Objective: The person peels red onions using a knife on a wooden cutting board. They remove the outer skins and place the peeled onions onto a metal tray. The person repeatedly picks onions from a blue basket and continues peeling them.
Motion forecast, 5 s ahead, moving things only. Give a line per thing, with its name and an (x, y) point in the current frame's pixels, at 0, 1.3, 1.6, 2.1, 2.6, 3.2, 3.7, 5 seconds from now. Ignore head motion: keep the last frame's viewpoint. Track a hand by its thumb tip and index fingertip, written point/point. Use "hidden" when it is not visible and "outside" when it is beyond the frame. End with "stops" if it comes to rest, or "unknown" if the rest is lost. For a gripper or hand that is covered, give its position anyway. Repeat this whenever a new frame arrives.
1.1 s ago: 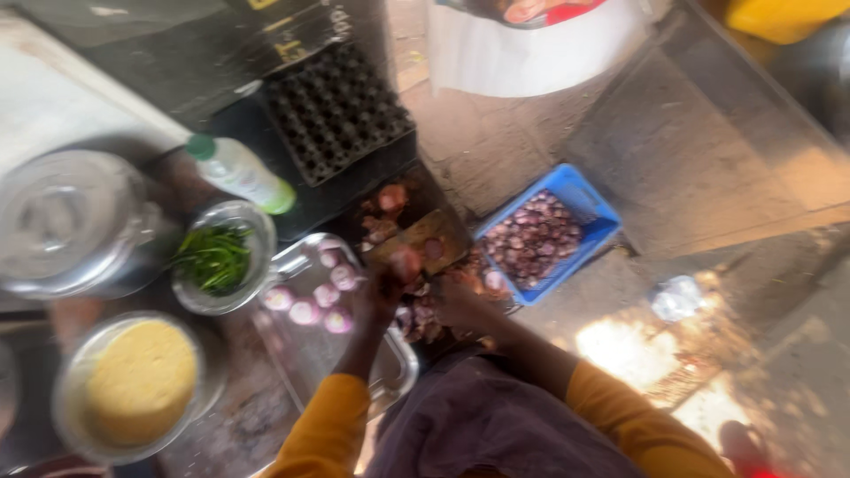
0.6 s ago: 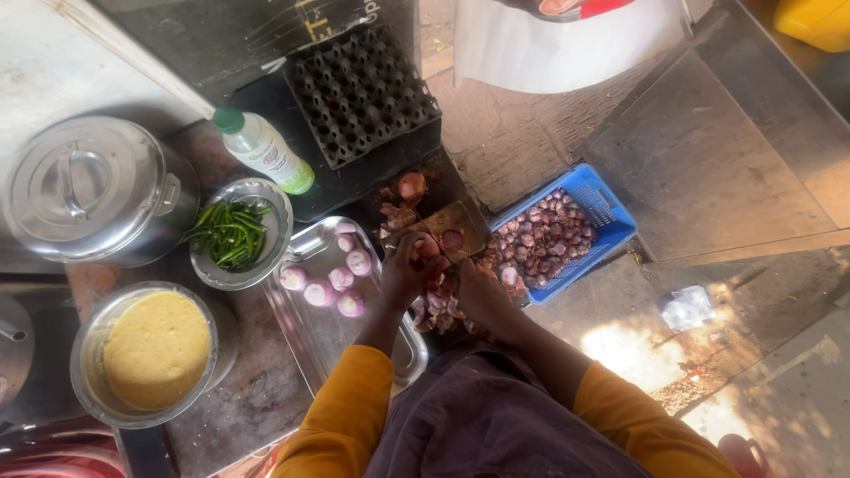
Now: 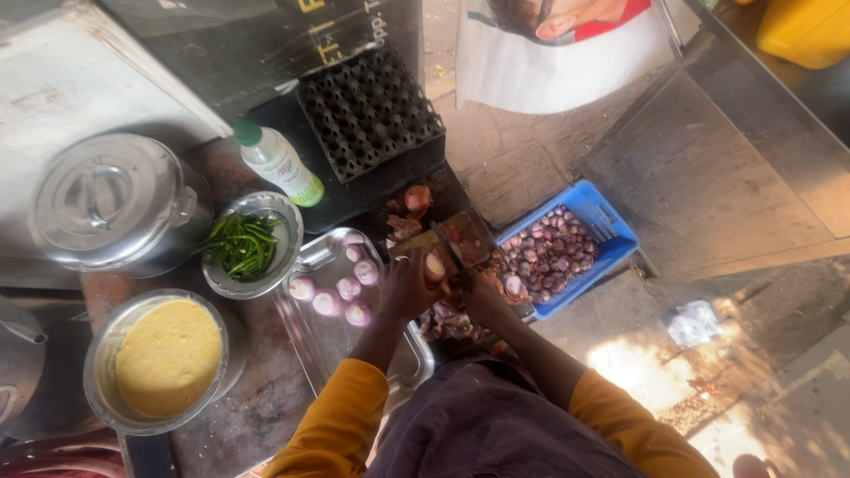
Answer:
kitchen knife: (449, 248) (444, 259) (433, 246) (470, 231) (439, 242) (436, 246) (436, 252) (445, 243)
left hand: (445, 286)/(428, 250) (438, 282)/(417, 252) (441, 282)/(421, 252) (442, 282)/(429, 254) (436, 280)/(426, 250) (429, 276)/(428, 251) (435, 279)/(433, 259) (448, 292)/(426, 260)
right hand: (453, 283)/(457, 274) (456, 280)/(462, 278) (457, 280)/(462, 277) (476, 266)/(481, 261) (467, 276)/(473, 272) (461, 282)/(469, 278) (464, 287)/(472, 278) (471, 279)/(474, 280)

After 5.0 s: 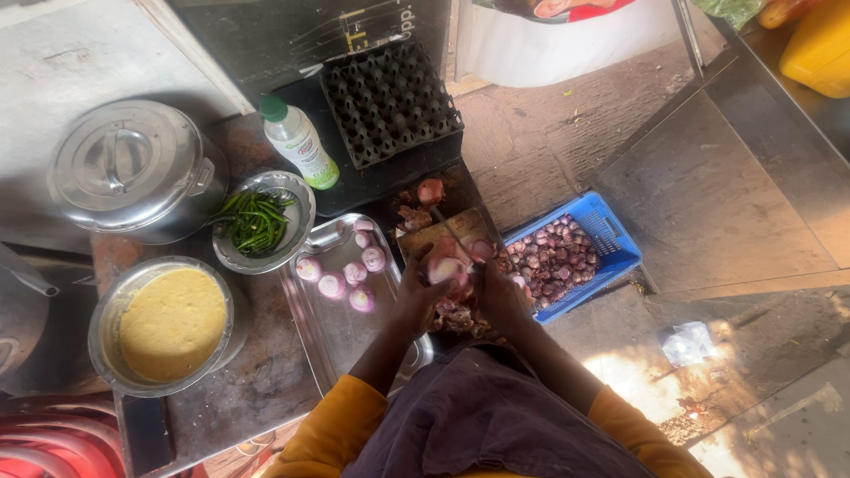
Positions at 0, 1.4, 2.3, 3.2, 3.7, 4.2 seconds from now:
kitchen knife: (453, 238) (458, 260) (417, 220) (536, 224) (483, 253) (446, 252)
trimmed red onion: (446, 274) (433, 268) (361, 244) (328, 248) stops
unpeeled red onion: (430, 191) (430, 191) (430, 191) (431, 191) (440, 225) (437, 266)
left hand: (453, 286)/(434, 253) (443, 273)/(424, 254) (389, 260)/(372, 236) (442, 221)/(427, 189) (451, 230)/(443, 213) (449, 280)/(434, 254)
right hand: (476, 275)/(478, 277) (463, 285)/(471, 278) (434, 245)/(437, 229) (517, 262)/(512, 264) (494, 301)/(493, 293) (466, 288)/(480, 262)

